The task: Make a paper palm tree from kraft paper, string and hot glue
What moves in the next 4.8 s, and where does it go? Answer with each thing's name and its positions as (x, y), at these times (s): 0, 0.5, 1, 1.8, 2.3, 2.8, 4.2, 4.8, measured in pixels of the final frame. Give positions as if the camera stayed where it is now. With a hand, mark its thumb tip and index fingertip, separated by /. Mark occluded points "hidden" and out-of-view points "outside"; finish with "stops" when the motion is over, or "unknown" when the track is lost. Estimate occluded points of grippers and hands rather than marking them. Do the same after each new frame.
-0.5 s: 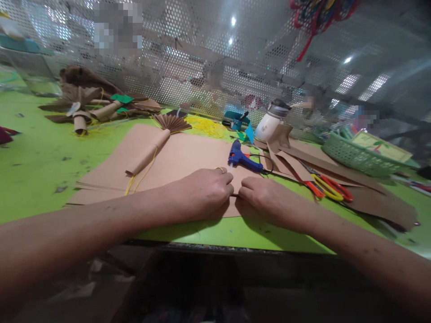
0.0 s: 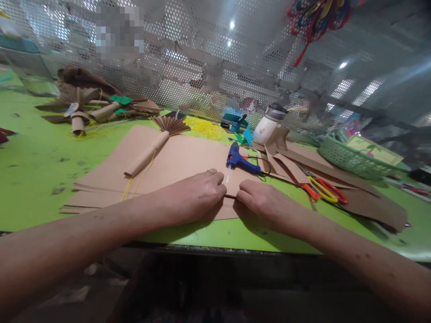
accordion-pleated kraft paper strip: (230, 196) (231, 195) (234, 196) (230, 196) (230, 196) (233, 169) (229, 178) (231, 178)
left hand: (217, 198)/(215, 203) (223, 190)/(220, 196) (228, 197)/(226, 200) (218, 198)/(214, 203) (218, 197)/(215, 201) (219, 181)/(225, 182) (237, 185)/(228, 194) (230, 188)/(229, 195)
right hand: (238, 202)/(244, 207) (240, 200)/(244, 206) (236, 201)/(235, 201) (236, 201)/(241, 204) (242, 204)/(243, 209) (237, 178)/(230, 161) (231, 168)/(228, 171) (239, 165)/(229, 161)

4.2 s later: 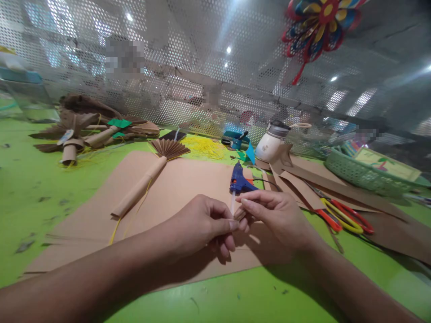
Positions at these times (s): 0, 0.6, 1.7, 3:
accordion-pleated kraft paper strip: (238, 215) (241, 214) (241, 218) (203, 162)
left hand: (250, 226)/(239, 237) (241, 228)/(239, 238) (244, 225)/(237, 233) (193, 168)/(196, 169)
right hand: (240, 203)/(237, 205) (249, 197)/(236, 190) (243, 212)/(241, 190) (258, 182)/(254, 187)

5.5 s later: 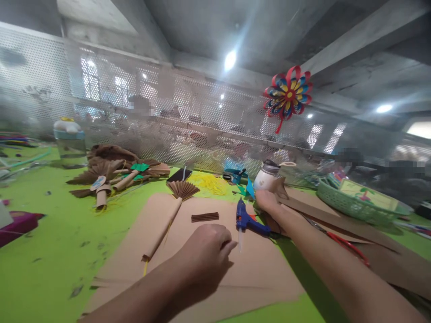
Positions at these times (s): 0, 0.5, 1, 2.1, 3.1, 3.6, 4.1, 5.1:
small rectangular kraft paper sheet: hidden (272, 183) (244, 218) (239, 241) (241, 256) (243, 257) stops
left hand: (235, 245)/(226, 259) (233, 252)/(224, 261) (229, 205)/(237, 212) unknown
right hand: (254, 200)/(256, 195) (278, 177)/(279, 183) (253, 207)/(250, 216) (248, 225)/(245, 220) (249, 237)/(242, 228) (248, 232)/(247, 236) (246, 231)/(246, 238) (243, 234)/(245, 238)

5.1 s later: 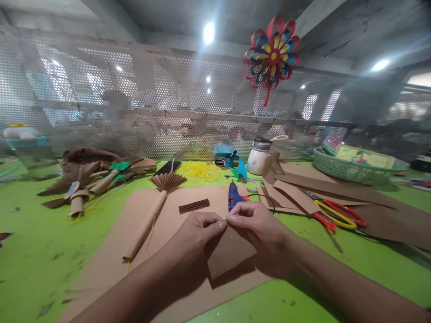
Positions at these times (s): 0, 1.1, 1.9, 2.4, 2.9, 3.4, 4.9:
small rectangular kraft paper sheet: (230, 247) (233, 239) (234, 230) (232, 222) (250, 242) (250, 244) (247, 245)
left hand: (232, 226)/(237, 238) (229, 223)/(229, 241) (221, 221)/(218, 226) (220, 215)/(226, 217) (234, 257)/(239, 266) (244, 257)/(241, 268) (251, 257)/(255, 268)
right hand: (228, 221)/(232, 223) (231, 214)/(238, 219) (238, 205)/(241, 217) (245, 211)/(244, 217) (269, 253)/(271, 267) (262, 258)/(265, 268) (266, 256)/(268, 264)

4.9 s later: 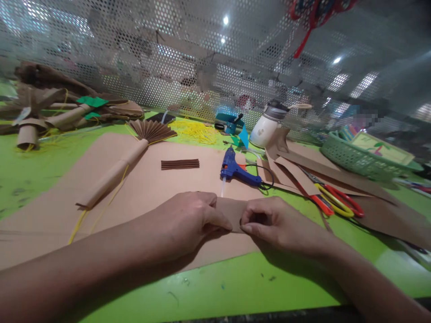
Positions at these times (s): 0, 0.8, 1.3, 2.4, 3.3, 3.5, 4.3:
small rectangular kraft paper sheet: (230, 214) (231, 214) (231, 213) (233, 214) (228, 213) (226, 212) (229, 250)
left hand: (232, 228)/(233, 239) (228, 231)/(223, 236) (227, 230)/(225, 237) (223, 232)/(221, 238) unknown
right hand: (249, 228)/(249, 236) (250, 230)/(255, 237) (244, 228)/(241, 230) (249, 233)/(238, 236) (256, 240)/(257, 247) (245, 236)/(247, 237) (246, 229)/(244, 230)

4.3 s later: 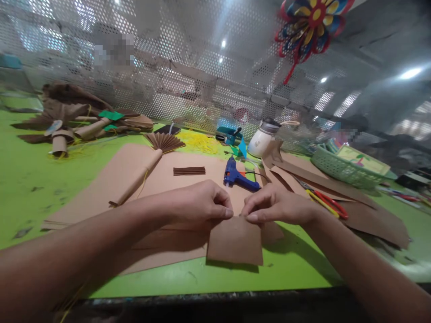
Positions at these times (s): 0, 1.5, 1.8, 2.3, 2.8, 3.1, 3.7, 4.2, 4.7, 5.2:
small rectangular kraft paper sheet: (235, 240) (234, 237) (234, 238) (236, 239) (227, 235) (226, 235) (232, 233) (232, 235) (233, 226) (241, 207)
left hand: (231, 216)/(227, 224) (218, 223)/(218, 229) (215, 223)/(217, 230) (224, 229)/(221, 236) (235, 214)/(216, 230) (230, 219)/(223, 231) (228, 219)/(221, 230) (228, 220)/(221, 231) (220, 214)/(217, 224) (226, 205)/(225, 214)
right hand: (249, 222)/(247, 225) (242, 224)/(251, 231) (247, 224)/(254, 231) (251, 232)/(251, 239) (251, 220)/(252, 238) (248, 221)/(236, 213) (243, 219)/(244, 230) (241, 222)/(239, 229) (247, 213)/(246, 220) (254, 204)/(246, 211)

